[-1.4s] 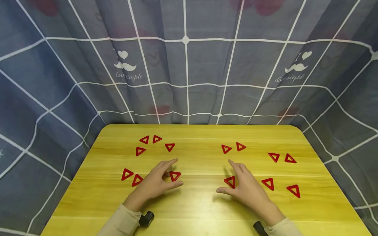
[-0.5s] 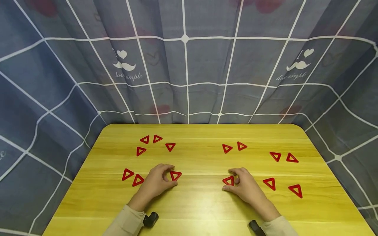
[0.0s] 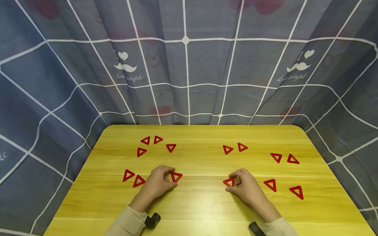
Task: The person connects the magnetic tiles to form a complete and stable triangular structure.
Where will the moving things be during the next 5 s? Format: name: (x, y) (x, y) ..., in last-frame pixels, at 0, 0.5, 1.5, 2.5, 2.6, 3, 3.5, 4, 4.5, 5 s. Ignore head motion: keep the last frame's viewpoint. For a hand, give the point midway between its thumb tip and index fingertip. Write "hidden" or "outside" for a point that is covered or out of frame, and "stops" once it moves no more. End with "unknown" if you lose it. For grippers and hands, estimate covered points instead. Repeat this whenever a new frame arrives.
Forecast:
red triangular magnetic tile: (176, 177) (181, 180) (198, 180) stops
red triangular magnetic tile: (230, 182) (229, 182) (229, 182) (229, 182) (229, 183) (229, 182) (225, 176) (213, 173) (204, 175) (202, 176)
left hand: (174, 180) (179, 184) (196, 184) (197, 181) stops
right hand: (227, 185) (227, 186) (227, 186) (225, 185) (226, 186) (226, 186) (222, 179) (210, 176) (203, 177) (201, 179)

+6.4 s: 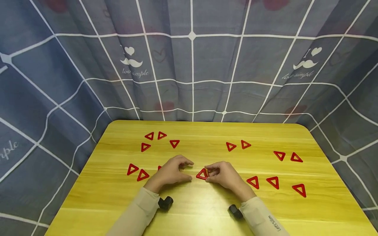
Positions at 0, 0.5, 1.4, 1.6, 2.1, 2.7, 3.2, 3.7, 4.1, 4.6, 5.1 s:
red triangular magnetic tile: (207, 172) (206, 173) (206, 173) (205, 173) (206, 172) (204, 172) (203, 172) (199, 171) stops
red triangular magnetic tile: (159, 168) (159, 168) (163, 170) (170, 167) (190, 168) (198, 171) (197, 172) stops
left hand: (191, 173) (162, 172) (163, 173) (170, 170) (191, 171) (199, 173) stops
right hand: (204, 176) (204, 176) (204, 176) (203, 176) (203, 176) (203, 177) (202, 176) (203, 172) (217, 171) (247, 181) (249, 184)

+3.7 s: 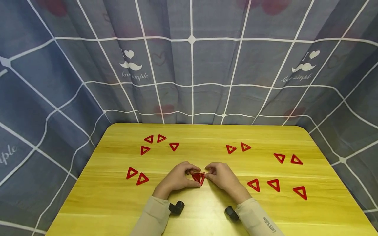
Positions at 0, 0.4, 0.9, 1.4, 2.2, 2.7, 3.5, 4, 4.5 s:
red triangular magnetic tile: (254, 185) (254, 185) (254, 185) (254, 184) (253, 184) (252, 181) (238, 177) (221, 174) (210, 174)
right hand: (203, 175) (217, 174) (247, 184) (250, 187) (250, 189) (248, 185) (236, 180) (218, 178) (206, 177)

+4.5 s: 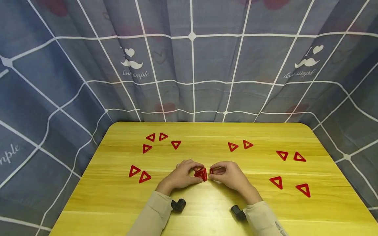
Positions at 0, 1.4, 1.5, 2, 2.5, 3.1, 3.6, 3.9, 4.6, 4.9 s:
red triangular magnetic tile: (201, 176) (203, 176) (203, 176) (200, 175) (193, 170) stops
red triangular magnetic tile: (201, 172) (201, 172) (201, 172) (199, 173) (191, 168) stops
red triangular magnetic tile: (200, 175) (201, 175) (201, 175) (200, 175) (192, 170) stops
red triangular magnetic tile: (211, 171) (206, 173) (205, 173) (202, 173) (194, 169) stops
red triangular magnetic tile: (277, 182) (277, 182) (277, 182) (277, 182) (277, 182) (277, 182) (277, 182) (276, 181) (271, 178) (260, 175)
left hand: (202, 175) (202, 174) (202, 174) (201, 175) (193, 172) (189, 170) stops
right hand: (208, 175) (204, 176) (205, 175) (206, 175) (224, 173) (256, 176) (273, 183) (275, 184) (269, 182) (258, 179)

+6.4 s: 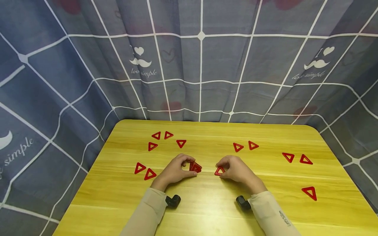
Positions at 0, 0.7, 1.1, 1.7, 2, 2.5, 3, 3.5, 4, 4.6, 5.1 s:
red triangular magnetic tile: (196, 168) (195, 167) (190, 163) stops
red triangular magnetic tile: (194, 167) (194, 165) (189, 162) stops
red triangular magnetic tile: (195, 168) (195, 166) (190, 163) stops
red triangular magnetic tile: (197, 167) (197, 165) (191, 161) stops
red triangular magnetic tile: (150, 174) (150, 174) (150, 174) (150, 174) (150, 174) (150, 174) (156, 170) (181, 168) (210, 168) (213, 170) (213, 172)
left hand: (195, 169) (194, 167) (189, 164) (161, 167) (149, 173) (150, 175) (157, 173) (182, 172) (211, 171) (215, 172) (214, 175)

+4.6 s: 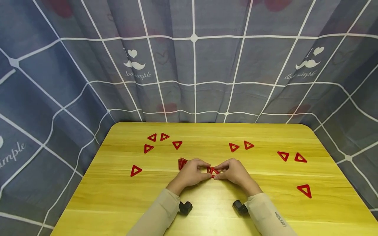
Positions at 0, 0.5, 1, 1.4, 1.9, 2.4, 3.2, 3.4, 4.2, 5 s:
red triangular magnetic tile: (234, 147) (234, 147) (234, 147) (234, 147) (234, 147) (232, 147) (230, 150) (228, 154) (217, 169) (214, 172)
right hand: (213, 175) (211, 177) (212, 179) (220, 171) (233, 151) (230, 148) (227, 153) (226, 157) (215, 172) (215, 175)

